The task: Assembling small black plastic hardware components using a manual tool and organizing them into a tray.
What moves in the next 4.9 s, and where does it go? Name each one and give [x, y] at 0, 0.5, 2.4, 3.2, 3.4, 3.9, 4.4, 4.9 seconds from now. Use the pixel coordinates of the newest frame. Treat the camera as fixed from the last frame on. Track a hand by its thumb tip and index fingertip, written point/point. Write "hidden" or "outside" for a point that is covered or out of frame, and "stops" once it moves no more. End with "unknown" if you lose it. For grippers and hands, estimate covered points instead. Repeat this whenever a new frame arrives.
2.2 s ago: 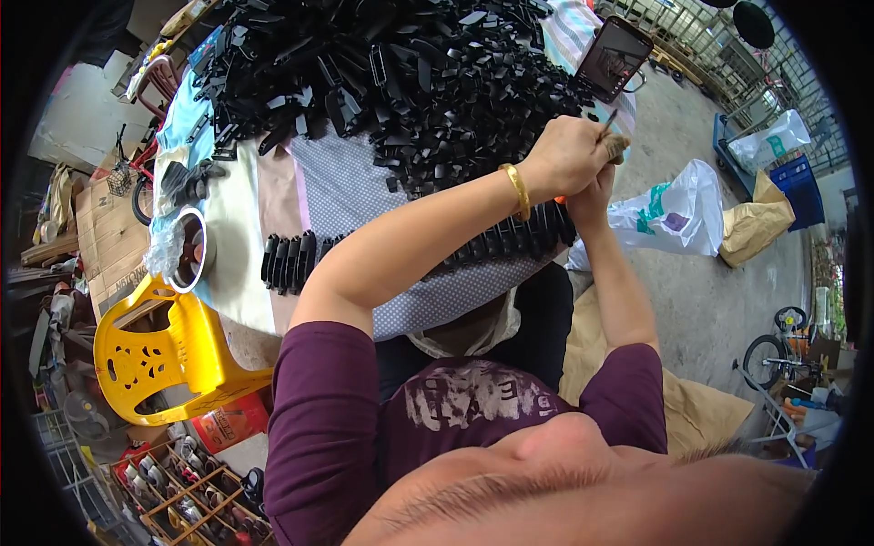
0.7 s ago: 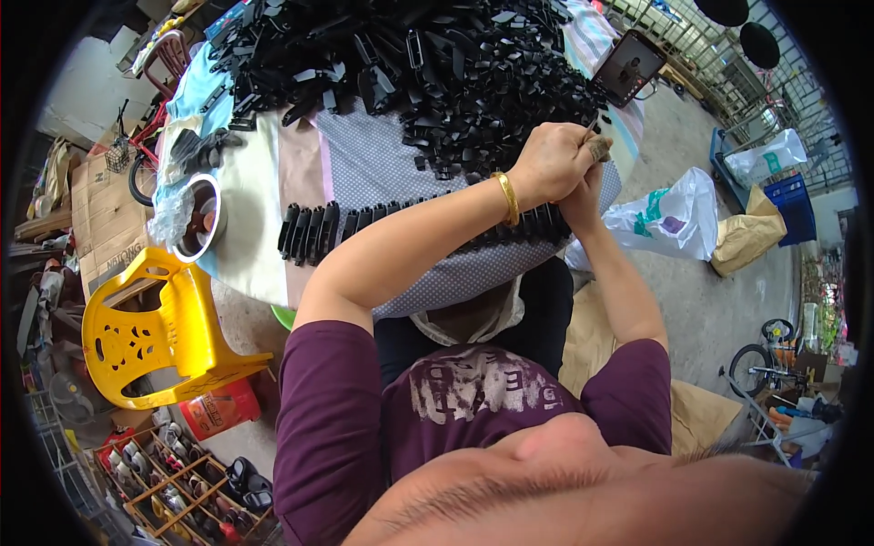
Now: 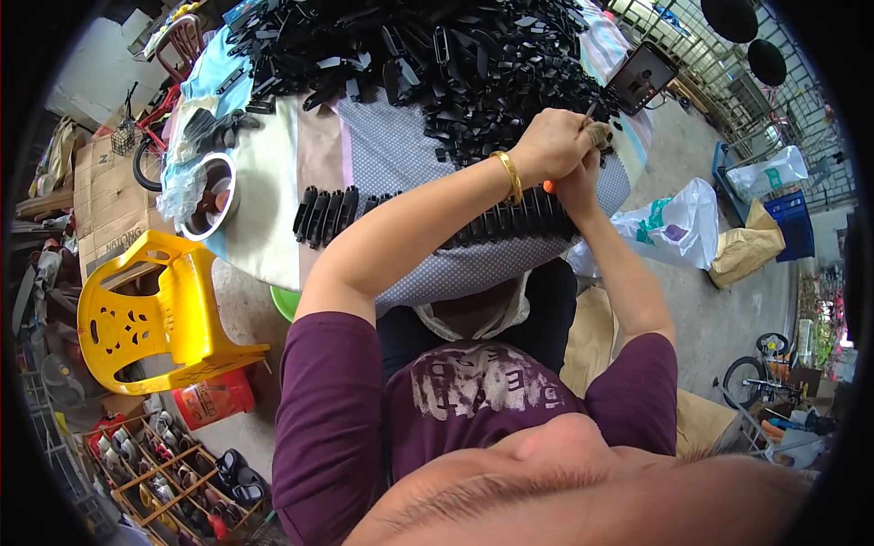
orange-handled screwdriver: [571, 147] [575, 148] [509, 141] [502, 145] [498, 141] [481, 141] [472, 146] [453, 142]
left hand: [599, 132]/[595, 141] [592, 137]/[590, 145] [531, 107]/[534, 120] [520, 118]/[524, 130] [521, 118]/[524, 123] [501, 113]/[505, 124] [486, 122]/[493, 129] [467, 112]/[476, 120]
right hand: [558, 139]/[553, 133] [557, 140]/[549, 140] [496, 118]/[490, 139] [477, 137]/[473, 149] [478, 132]/[476, 144] [457, 134]/[456, 150] [460, 125]/[455, 122] [447, 124]/[444, 122]

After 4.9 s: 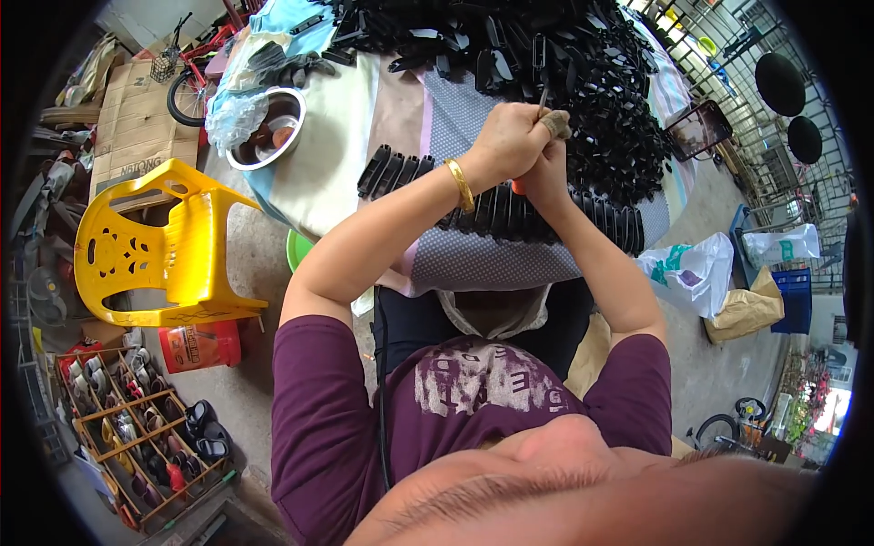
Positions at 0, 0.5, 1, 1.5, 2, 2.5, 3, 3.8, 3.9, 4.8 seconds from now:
orange-handled screwdriver: [531, 142] [519, 140] [513, 141] [498, 133] [480, 134] [460, 130] [445, 126] [416, 118] [411, 116] [396, 116]
left hand: [557, 118]/[558, 128] [543, 111]/[548, 123] [534, 124]/[537, 132] [517, 114]/[523, 126] [500, 105]/[508, 117] [478, 100]/[489, 110] [461, 100]/[471, 108] [432, 86]/[442, 97] [427, 85]/[443, 96] [414, 86]/[426, 95]
right hand: [528, 124]/[525, 122] [514, 116]/[510, 116] [488, 132]/[485, 149] [491, 118]/[487, 133] [465, 122]/[461, 145] [444, 121]/[439, 137] [426, 124]/[427, 144] [406, 105]/[402, 129] [399, 106]/[402, 134] [386, 106]/[387, 130]

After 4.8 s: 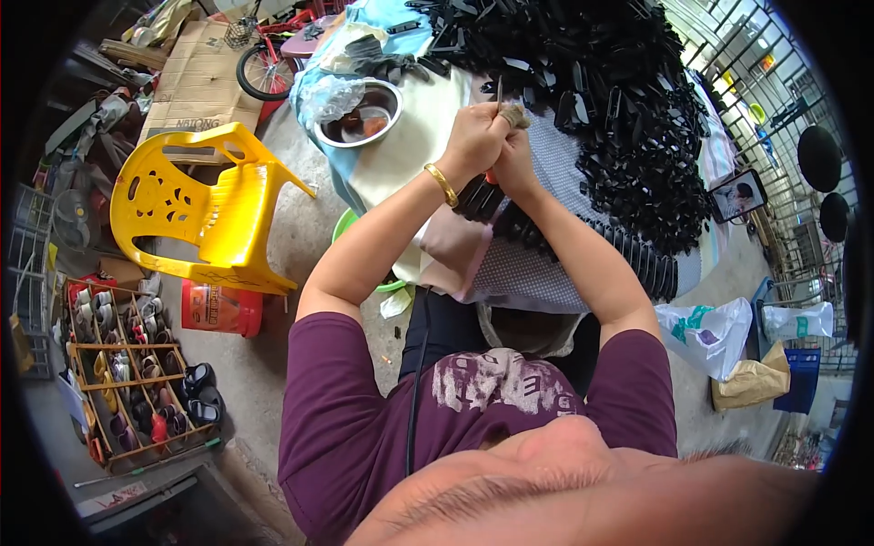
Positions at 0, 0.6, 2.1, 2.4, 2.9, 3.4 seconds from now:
orange-handled screwdriver: [494, 132] [489, 132] [480, 117] [465, 71] [532, 144] [540, 151]
left hand: [514, 110]/[520, 121] [503, 108]/[511, 112] [481, 97]/[495, 104] [444, 73]/[456, 69] [437, 195]/[438, 160] [475, 213]/[479, 181]
right hand: [485, 121]/[481, 143] [475, 113]/[471, 137] [459, 110]/[456, 130] [455, 66]/[463, 73] [541, 165]/[543, 146] [684, 271]/[690, 266]

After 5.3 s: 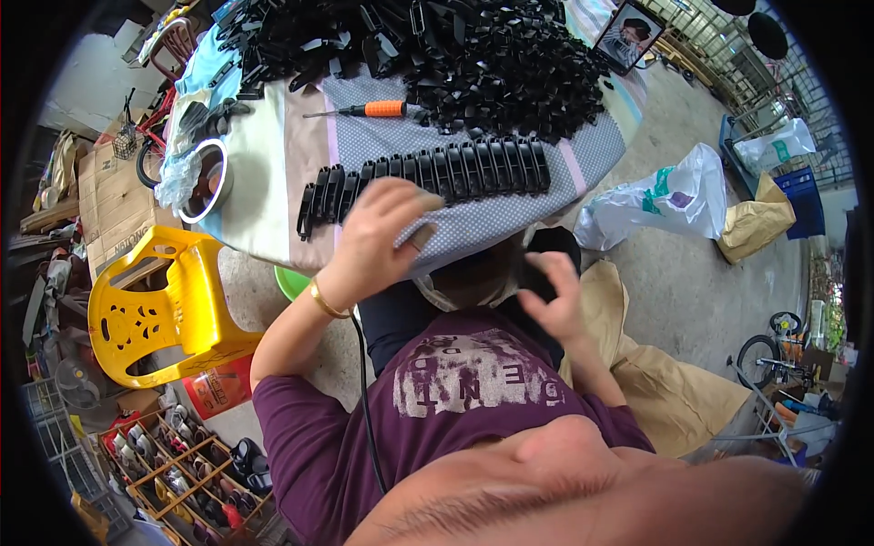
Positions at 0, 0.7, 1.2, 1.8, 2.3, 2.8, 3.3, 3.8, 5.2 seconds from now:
orange-handled screwdriver: [366, 109] [366, 109] [366, 109] [366, 109] [366, 109] [366, 109] [366, 109] [366, 109] [458, 109]
bunch of assembled black plastic clips: [352, 191] [352, 191] [352, 191] [352, 191] [386, 185] [433, 212] [505, 254] hidden hidden
bunch of assembled black plastic clips: [489, 169] [500, 170] [523, 230] hidden hidden hidden hidden hidden hidden
left hand: [428, 229]/[435, 202] [483, 208]/[493, 138] [500, 264]/[516, 209] [489, 297]/[509, 278] [362, 224]/[335, 158] [425, 244]/[424, 179] [481, 280]/[505, 247] [452, 219]/[465, 197] [431, 0]/outside
right hand: [521, 294]/[531, 254] [498, 198]/[514, 155] [512, 255]/[524, 229] [504, 271]/[505, 250] [414, 232]/[404, 165] [447, 249]/[439, 207] [495, 275]/[503, 255] [506, 297]/[497, 286] [456, 127]/[465, 108]

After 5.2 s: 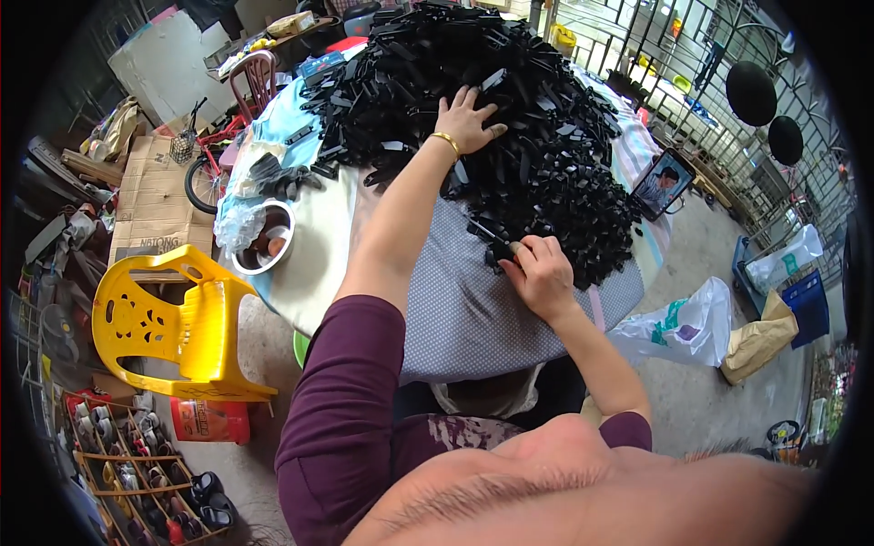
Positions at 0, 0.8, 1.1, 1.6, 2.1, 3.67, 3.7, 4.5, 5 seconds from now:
smartphone in dark red case: [661, 184] [661, 184] [661, 184] [658, 180] [611, 176] [648, 206] stops
stainless steel mug: hidden hidden hidden [666, 187] [666, 187] [613, 395] [614, 395] [642, 379] [668, 305]
handful of loose black plastic parts: [468, 134] [433, 201] [430, 216] [429, 222] stops
left hand: [504, 130]/[494, 109] [455, 191]/[454, 172] [442, 201]/[439, 191] [438, 212]/[435, 204] [442, 217]/[438, 210] [442, 220]/[437, 214] stops
right hand: [506, 263]/[517, 246] [536, 245]/[543, 232] [669, 213]/[671, 212] [656, 201]/[658, 199] [638, 202]/[641, 191] [664, 503]/[673, 438] [664, 507]/[675, 441] [666, 522]/[689, 471] [713, 333]/[691, 313]

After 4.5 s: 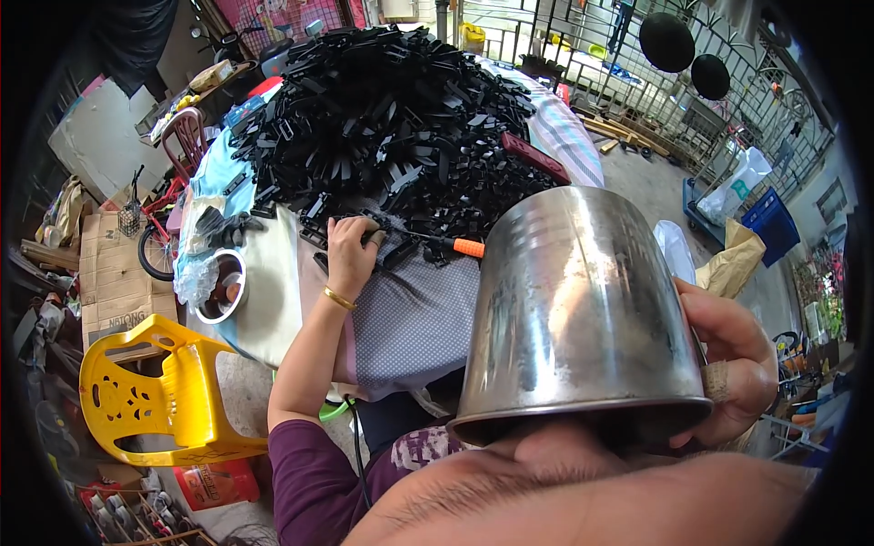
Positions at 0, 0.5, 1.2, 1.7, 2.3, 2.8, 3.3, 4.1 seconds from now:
smartphone in dark red case: [535, 157] [535, 157] [535, 157] [507, 145] [524, 147] [570, 143] [574, 145] [580, 150]
stainless steel mug: [583, 318] [571, 237] [586, 152] stops
right hand: [657, 447]/[660, 389] [649, 260]/[625, 249] [607, 156]/[604, 161] [533, 146]/[525, 117] [537, 159]/[521, 120] [599, 141]/[591, 111] [596, 111]/[588, 109] [609, 118]/[601, 114]

